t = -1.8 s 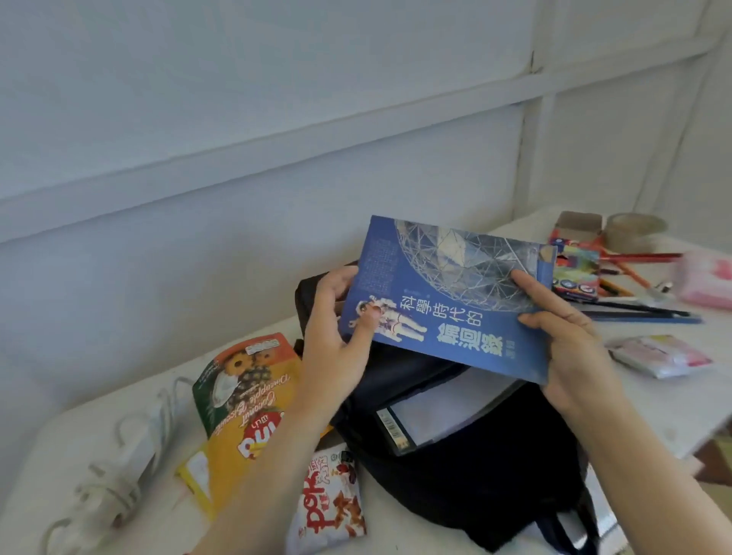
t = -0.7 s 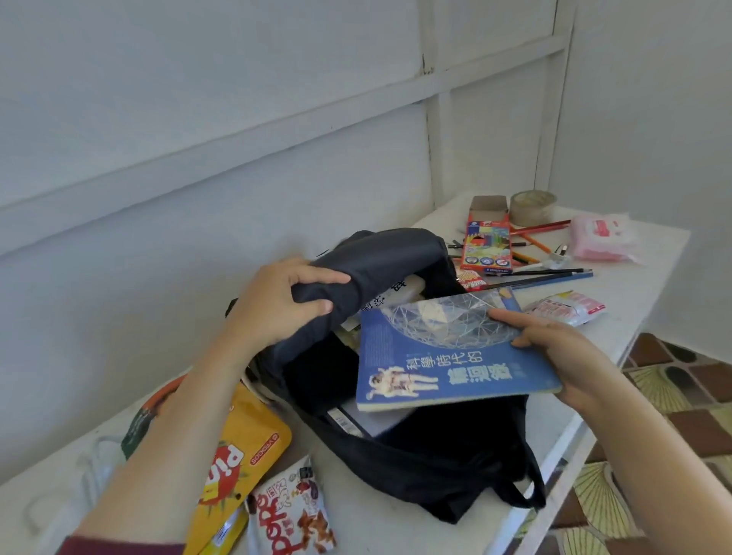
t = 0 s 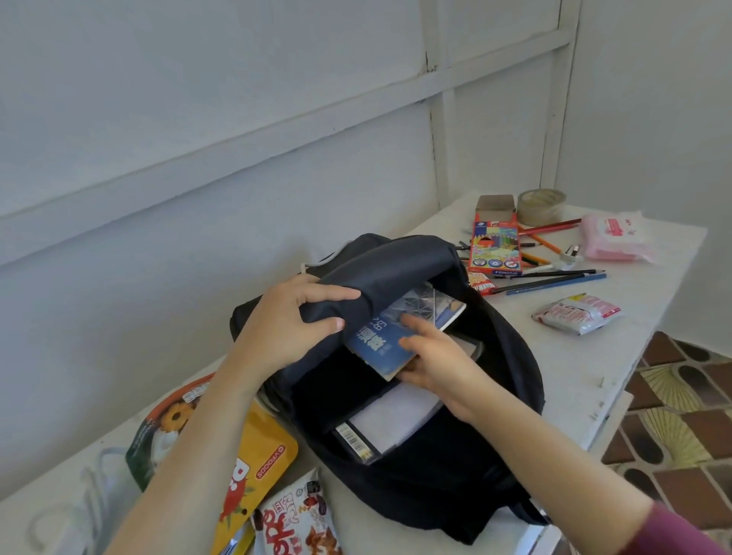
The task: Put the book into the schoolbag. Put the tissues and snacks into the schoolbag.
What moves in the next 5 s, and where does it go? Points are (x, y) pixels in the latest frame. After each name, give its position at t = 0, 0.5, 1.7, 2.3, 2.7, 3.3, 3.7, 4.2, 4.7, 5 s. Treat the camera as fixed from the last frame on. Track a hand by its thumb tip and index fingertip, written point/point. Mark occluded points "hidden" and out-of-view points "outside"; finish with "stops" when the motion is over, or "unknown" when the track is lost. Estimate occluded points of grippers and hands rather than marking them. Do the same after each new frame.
black backpack: (387, 383) (390, 383) (396, 383) (371, 375) (371, 375) (371, 375) (394, 375) (398, 373) (407, 375) (406, 378)
pink tissue pack: (614, 237) (614, 237) (614, 237) (614, 237) (611, 225) (593, 211) (561, 248) (480, 355) (357, 393) (348, 395)
left hand: (344, 318)/(362, 290) (341, 317)/(360, 290) (388, 317)/(399, 309) (606, 348)/(607, 326) (610, 360)/(606, 346) (533, 336)/(526, 328) (386, 398)/(384, 340) (340, 372)/(321, 324) (316, 354)/(330, 320) (323, 374)/(342, 330)
right hand: (399, 342)/(397, 312) (401, 376)/(393, 344) (444, 341)/(430, 317) (622, 255)/(624, 233) (589, 250)/(612, 225) (600, 227)/(598, 201) (579, 270)/(555, 237) (504, 396)/(481, 347) (370, 415)/(363, 374) (340, 398)/(340, 360)

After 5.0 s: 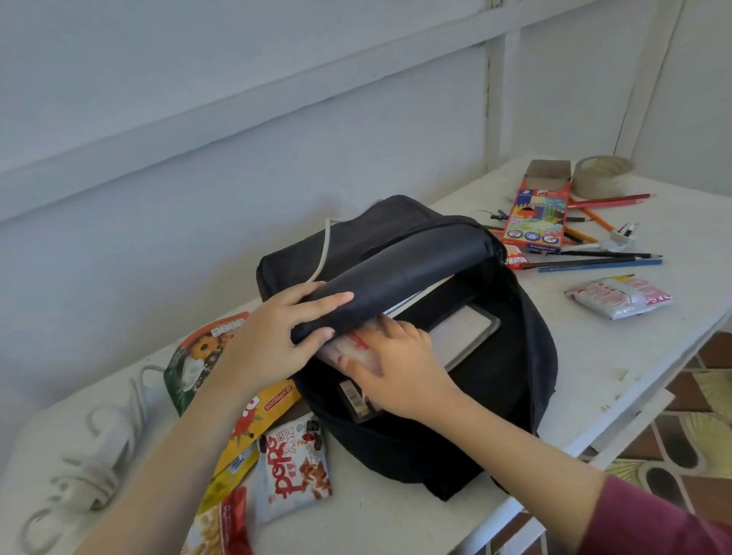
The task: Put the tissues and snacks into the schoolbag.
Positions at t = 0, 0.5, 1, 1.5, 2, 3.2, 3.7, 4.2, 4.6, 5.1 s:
black backpack: (409, 341) (405, 342) (405, 336) (409, 332) (403, 340) (391, 348) stops
pink tissue pack: (349, 349) (345, 337) (331, 319) (321, 304) (320, 311) stops
yellow pineapple biscuit pouch: (229, 383) (229, 383) (229, 383) (229, 383) (229, 383) (215, 387) (204, 335) (427, 316) (526, 321) (547, 330)
left hand: (329, 326)/(349, 287) (312, 305)/(326, 269) (290, 282)/(309, 253) (287, 275)/(309, 247) (308, 301)/(307, 256) (195, 399)/(179, 380) (152, 361)/(143, 320) (373, 320)/(354, 317) (432, 414)/(430, 319) (390, 382)/(398, 335)
right hand: (342, 350)/(348, 316) (363, 376)/(358, 349) (351, 375)/(337, 342) (339, 347)/(329, 321) (324, 362)/(321, 361) (232, 386)/(240, 370) (218, 308)/(213, 271) (452, 307)/(448, 263) (565, 318)/(555, 269) (589, 334)/(574, 284)

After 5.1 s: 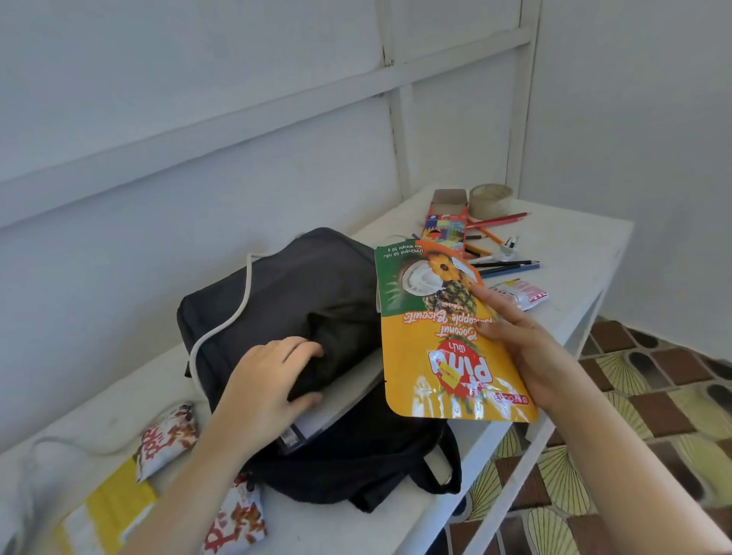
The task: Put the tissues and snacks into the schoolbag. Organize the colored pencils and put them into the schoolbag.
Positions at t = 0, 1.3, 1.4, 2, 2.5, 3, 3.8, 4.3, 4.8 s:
black backpack: (315, 366) (315, 354) (315, 352) (326, 364) (330, 360) (333, 360) (338, 359) (319, 333) (324, 361)
yellow pineapple biscuit pouch: (446, 332) (362, 364) (345, 360) (299, 353) (286, 338) (267, 338) (269, 340) hidden hidden
left hand: (320, 405)/(322, 357) (252, 302)/(276, 246) (251, 301)/(274, 252) (251, 308)/(268, 254) (252, 308)/(265, 256) (254, 305)/(267, 256) (262, 314)/(274, 264) (382, 259)/(375, 234) (540, 300)/(522, 264)
right hand: (473, 329)/(463, 290) (380, 343)/(361, 306) (360, 336)/(344, 301) (330, 365)/(316, 322) (320, 328)/(321, 299) (286, 336)/(279, 309) (315, 348)/(300, 331) (449, 251)/(441, 254) (469, 231)/(426, 216)

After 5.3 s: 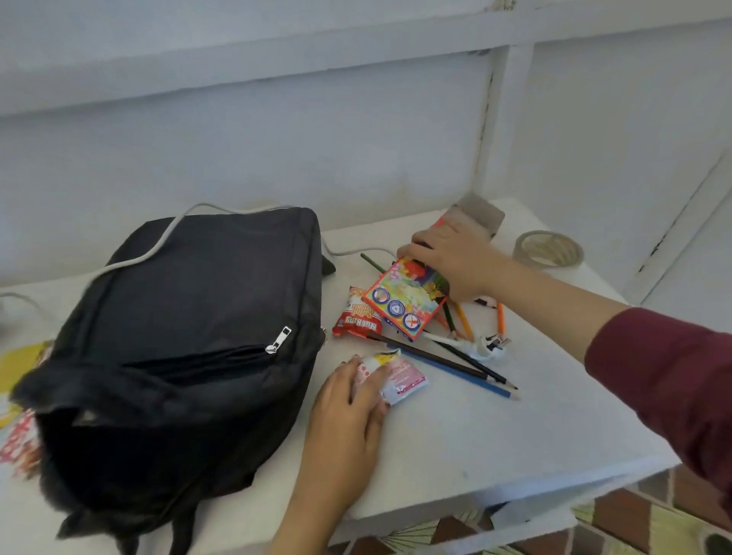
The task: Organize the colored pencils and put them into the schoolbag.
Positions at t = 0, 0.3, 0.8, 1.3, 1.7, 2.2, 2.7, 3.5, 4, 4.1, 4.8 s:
colored pencil box: (432, 272) (459, 265) (522, 410) (483, 414) (473, 423) (464, 421) (464, 421) (465, 429) (450, 431) stops
small white and pink snack packet: (389, 378) (384, 368) (357, 365) stops
dark brown pencil: (432, 357) (432, 357) (432, 357) (432, 357) (432, 357) (434, 349) (590, 334) (585, 396) (549, 418) (545, 418) (545, 427)
light blue pencil: (457, 374) (457, 374) (457, 374) (457, 374) (457, 374) (443, 372) (448, 367) (569, 329) (576, 350) (591, 355) (595, 426)
left hand: (380, 400)/(388, 362) (382, 377)/(376, 337) (466, 473)/(460, 393) (424, 475)/(427, 414) (409, 469)/(418, 407) (417, 366)/(429, 357) (426, 347)/(433, 347) (538, 345)/(566, 337) (534, 361)/(551, 346) (538, 375)/(560, 361) (537, 453)/(524, 416)
right hand: (441, 287)/(398, 249) (453, 297)/(422, 241) (504, 465)/(461, 361) (484, 455)/(451, 371) (484, 350)/(472, 332) (457, 346)/(457, 347) (639, 313)/(637, 316) (563, 421)/(647, 334) (583, 424)/(606, 390) (580, 428)/(598, 402) (592, 419)/(593, 395)

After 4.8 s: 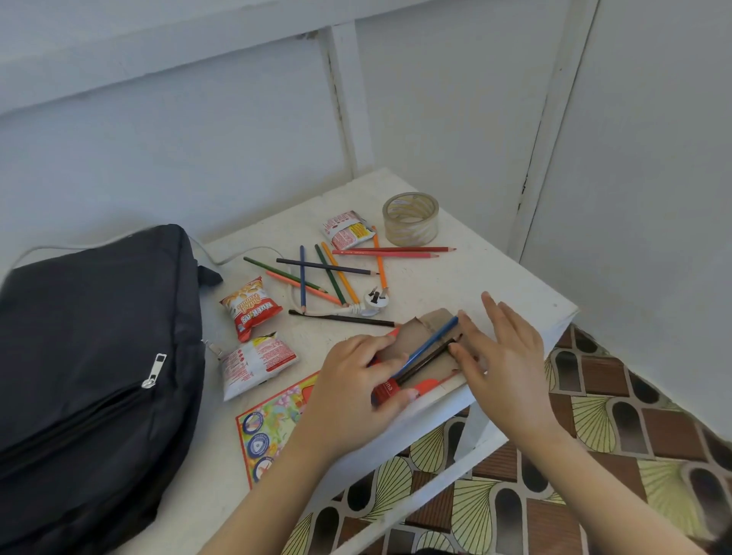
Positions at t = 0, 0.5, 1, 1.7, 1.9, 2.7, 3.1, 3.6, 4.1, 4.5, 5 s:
light blue pencil: (426, 346) (405, 358) (408, 376) stops
black pencil: (343, 318) (343, 318) (335, 321) (361, 324) (368, 318) (374, 296) (369, 284) (429, 298) (410, 362) (408, 366) (405, 373)
pink pencil: (389, 254) (389, 254) (389, 254) (398, 252) (433, 263) (429, 334) (416, 361) (413, 365) (409, 375) stops
left hand: (415, 385)/(406, 359) (412, 386)/(404, 360) (365, 326)/(372, 320) (364, 324)/(365, 322) (370, 324)/(378, 311) (363, 298)/(368, 287) (359, 263)/(350, 237) (417, 315)/(430, 279) (400, 370)/(399, 366) (392, 368)/(386, 368) (290, 291)/(320, 285)
right hand: (457, 342)/(460, 322) (449, 350)/(430, 331) (431, 272)/(424, 268) (442, 237)/(438, 238) (493, 218)/(486, 223) (429, 356)/(466, 276) (439, 347)/(452, 322) (439, 348)/(453, 331) (437, 345)/(442, 327) (436, 338)/(412, 338) (443, 246)/(440, 241)

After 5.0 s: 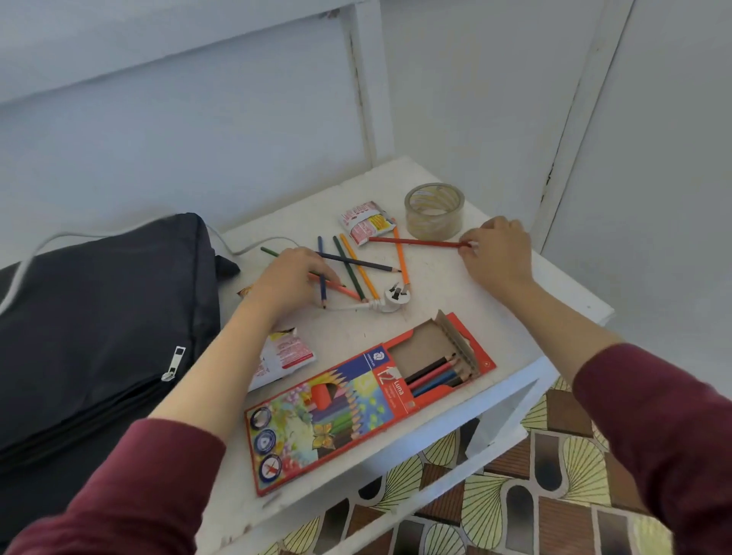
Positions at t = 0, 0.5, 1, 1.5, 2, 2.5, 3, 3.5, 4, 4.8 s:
dark red pencil: (421, 241) (470, 263) (453, 333) (437, 353) (438, 356) (426, 372) stops
dark blue pencil: (323, 271) (329, 246) (378, 229) (427, 293) (454, 306) (426, 357) (419, 367) stops
dark purple pencil: (352, 262) (352, 262) (352, 262) (352, 262) (352, 262) (352, 262) (352, 262) (351, 266) (444, 268) (445, 340)
green pencil: (272, 253) (272, 253) (272, 253) (272, 253) (272, 253) (272, 253) (272, 253) (300, 268) (313, 244) (385, 270)
left hand: (309, 285)/(340, 280) (331, 248)/(338, 237) (372, 221)/(381, 201) (424, 272)/(435, 246) (445, 318)/(456, 273) (409, 361)/(415, 358) (381, 334)/(390, 327) (315, 280)/(332, 278) (319, 245)/(327, 234) (381, 245)/(382, 222)
right hand: (469, 242)/(465, 236) (532, 224)/(526, 223) (476, 298)/(502, 275) (463, 350)/(472, 323) (467, 351)/(476, 330) (467, 352)/(460, 337) (450, 318)/(432, 315) (387, 267)/(388, 261) (492, 212)/(483, 219) (457, 352)/(489, 300)

